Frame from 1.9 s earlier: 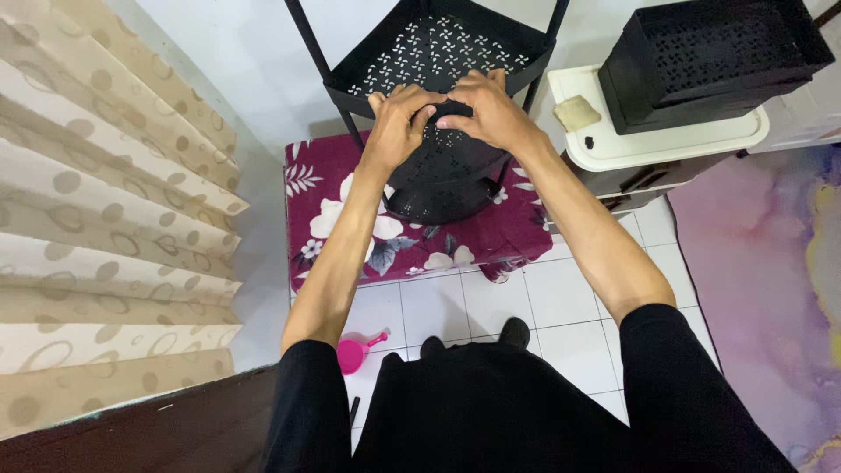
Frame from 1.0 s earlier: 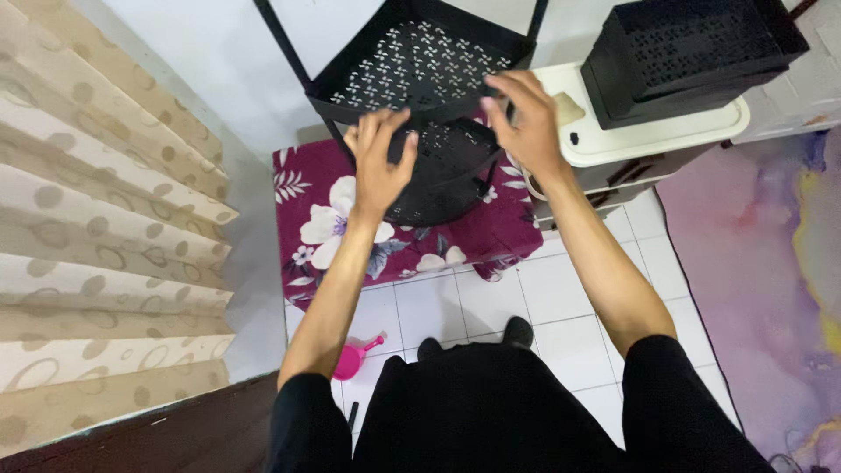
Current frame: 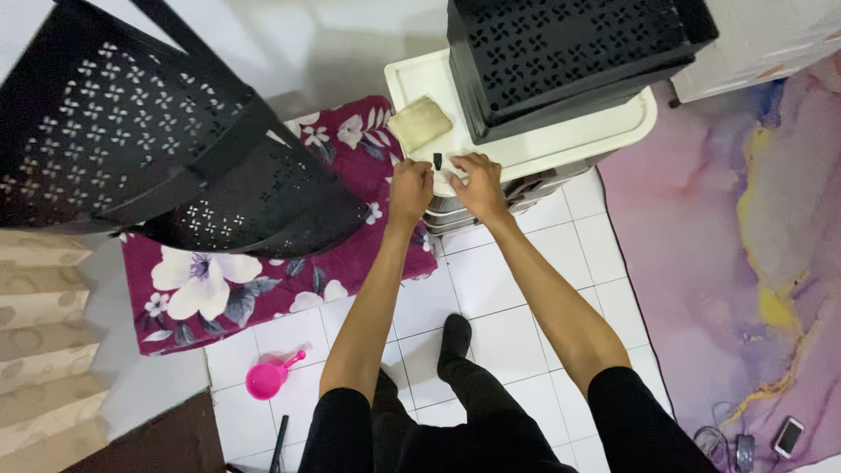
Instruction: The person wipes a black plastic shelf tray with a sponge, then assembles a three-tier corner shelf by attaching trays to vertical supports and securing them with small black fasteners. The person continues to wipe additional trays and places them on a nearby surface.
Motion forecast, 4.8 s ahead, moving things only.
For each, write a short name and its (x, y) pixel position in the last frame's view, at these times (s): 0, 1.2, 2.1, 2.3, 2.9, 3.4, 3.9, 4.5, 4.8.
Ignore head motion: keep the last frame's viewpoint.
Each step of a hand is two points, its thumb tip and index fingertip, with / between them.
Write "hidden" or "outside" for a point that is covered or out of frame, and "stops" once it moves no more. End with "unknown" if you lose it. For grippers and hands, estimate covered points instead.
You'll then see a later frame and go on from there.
black tiered corner shelf: (158, 164) (158, 164) (162, 164) (159, 161) (151, 162) (123, 192) (197, 174) (182, 204) (200, 277)
small black plastic clip: (438, 162) (162, 241) outside outside outside hidden hidden outside outside
left hand: (429, 171)/(430, 166) (200, 230)/(200, 213) (84, 166)/(79, 152) (85, 166)/(79, 155) (73, 169)/(58, 161) (17, 184)/(1, 179) (35, 163)/(11, 141) outside outside
right hand: (449, 177)/(451, 163) (199, 235)/(186, 209) (71, 164)/(65, 151) (73, 166)/(71, 156) (75, 176)/(80, 171) (176, 129)/(178, 115) (300, 81)/(324, 72) (309, 82)/(332, 87) (357, 116)/(386, 134)

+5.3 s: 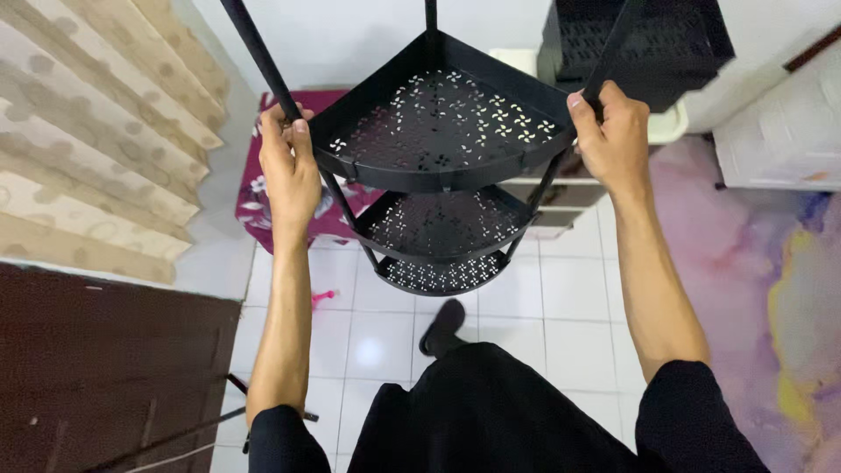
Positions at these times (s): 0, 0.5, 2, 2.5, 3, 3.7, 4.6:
black tiered corner shelf: (438, 164) (534, 253) (757, 206) (754, 195) (738, 178) (719, 163) (725, 162)
left hand: (298, 123)/(295, 113) (427, 233)/(424, 223) (654, 205)/(635, 198) (711, 185)/(673, 183) (691, 164)/(651, 171) (682, 153)/(638, 163) (700, 158)/(672, 160)
right hand: (574, 98)/(579, 111) (654, 227)/(665, 223) outside outside/(833, 198) (822, 181)/(800, 181) (789, 171)/(771, 170) (786, 168)/(769, 166)

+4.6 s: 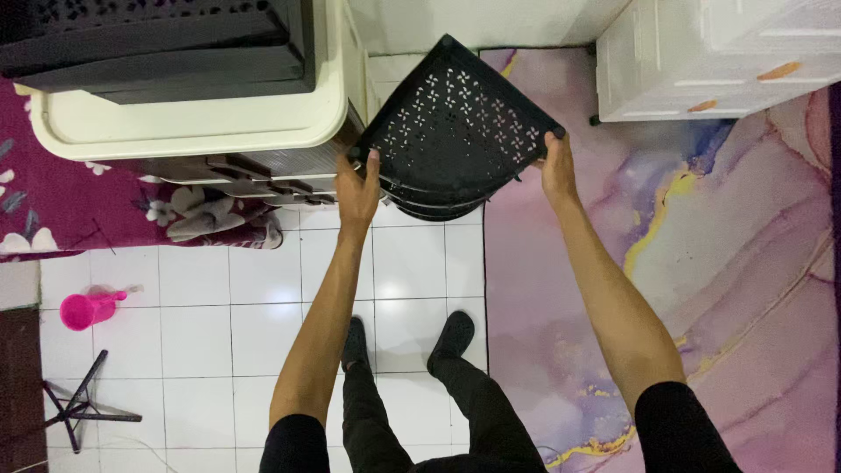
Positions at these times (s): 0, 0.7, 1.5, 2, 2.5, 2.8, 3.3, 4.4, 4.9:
black rectangular perforated tray: (138, 16) (138, 16) (138, 16) outside (231, 3) (225, 7) outside outside outside
pale yellow sponge cloth: (21, 87) (21, 87) (21, 87) (21, 87) (21, 87) (21, 87) hidden (36, 47) outside
left hand: (371, 148)/(354, 144) (363, 188)/(333, 158) (191, 285)/(138, 218) (11, 151)/outside (60, 59)/(60, 52) (39, 62)/(37, 43) outside outside outside
right hand: (552, 134)/(545, 126) (547, 161)/(575, 140) (205, 278)/(187, 221) (269, 113)/(288, 75) (312, 27)/(329, 10) (312, 19)/(316, 2) (102, 21)/outside (66, 95)/(43, 51) outside

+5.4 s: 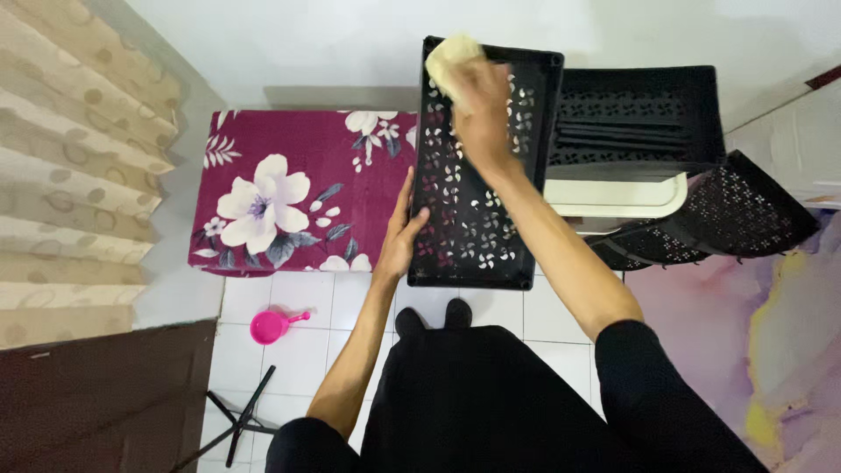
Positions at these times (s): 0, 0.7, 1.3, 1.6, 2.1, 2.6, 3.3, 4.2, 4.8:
black rectangular perforated tray: (482, 164) (452, 152) (455, 144) (445, 133) (443, 119) (479, 146) (450, 139) (434, 133) (398, 111)
pale yellow sponge cloth: (453, 66) (488, 127) (498, 89) (404, 102) (427, 214) (466, 102) (476, 145) (479, 92) (483, 170)
left hand: (428, 212)/(410, 169) (416, 229)/(391, 167) (390, 179)/(384, 138) (379, 172)/(375, 136) (379, 156)/(368, 120) (413, 176)/(410, 139) (391, 174)/(383, 137) (387, 184)/(375, 146) (376, 184)/(350, 158)
right hand: (457, 87)/(440, 72) (493, 169)/(490, 136) (514, 128)/(515, 76) (396, 141)/(385, 98) (442, 239)/(412, 227) (480, 142)/(466, 99) (487, 179)/(491, 134) (475, 130)/(482, 92) (498, 183)/(495, 160)

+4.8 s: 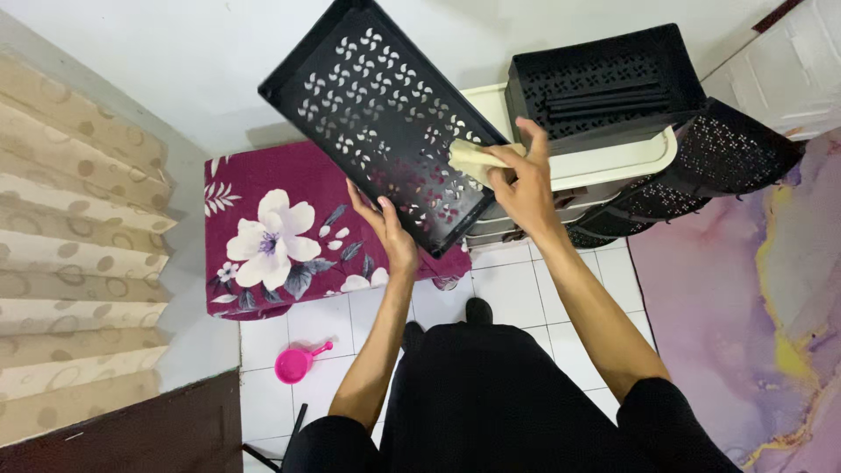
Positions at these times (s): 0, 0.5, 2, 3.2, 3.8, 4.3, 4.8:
black rectangular perforated tray: (388, 125) (404, 192) (454, 207) (449, 196) (441, 184) (413, 167) (440, 163)
pale yellow sponge cloth: (481, 160) (458, 145) (452, 112) (462, 109) (462, 81) (458, 150) (474, 76)
left hand: (381, 197)/(350, 180) (376, 193)/(331, 156) (411, 223)/(375, 172) (406, 219)/(374, 166) (405, 217)/(366, 161) (385, 209)/(341, 155) (407, 200)/(366, 146)
right hand: (497, 170)/(489, 149) (471, 139)/(453, 133) (464, 132)/(456, 107) (475, 134)/(461, 97) (476, 121)/(458, 77) (466, 198)/(464, 149) (490, 130)/(483, 82)

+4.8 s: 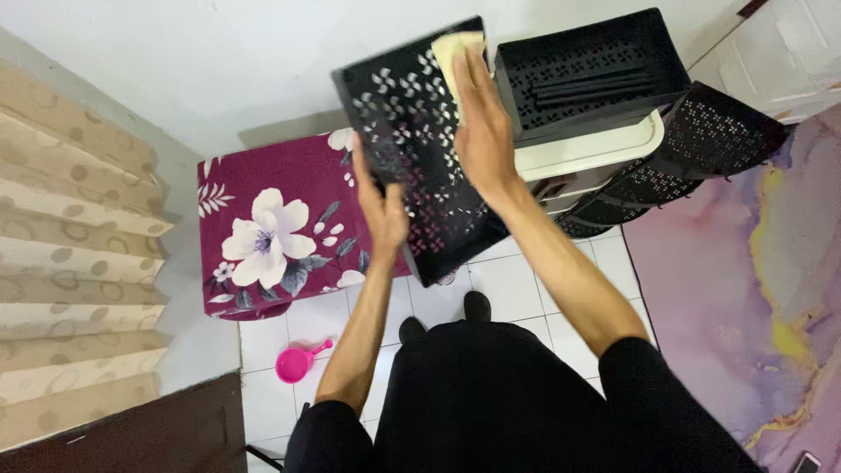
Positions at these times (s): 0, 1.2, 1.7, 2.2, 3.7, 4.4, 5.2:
black rectangular perforated tray: (427, 147) (420, 167) (459, 196) (472, 202) (447, 181) (449, 182) (440, 182)
pale yellow sponge cloth: (457, 59) (460, 169) (440, 112) (432, 115) (424, 142) (432, 135) (392, 105)
left hand: (396, 186)/(353, 132) (382, 191)/(346, 144) (420, 208)/(395, 151) (421, 206)/(400, 153) (393, 196)/(368, 149) (435, 147)/(410, 143) (386, 131)/(391, 100)
right hand: (475, 113)/(465, 64) (468, 168)/(464, 139) (440, 139)/(425, 102) (446, 140)/(421, 107) (478, 148)/(490, 110) (495, 154)/(509, 113) (483, 141)/(493, 97)

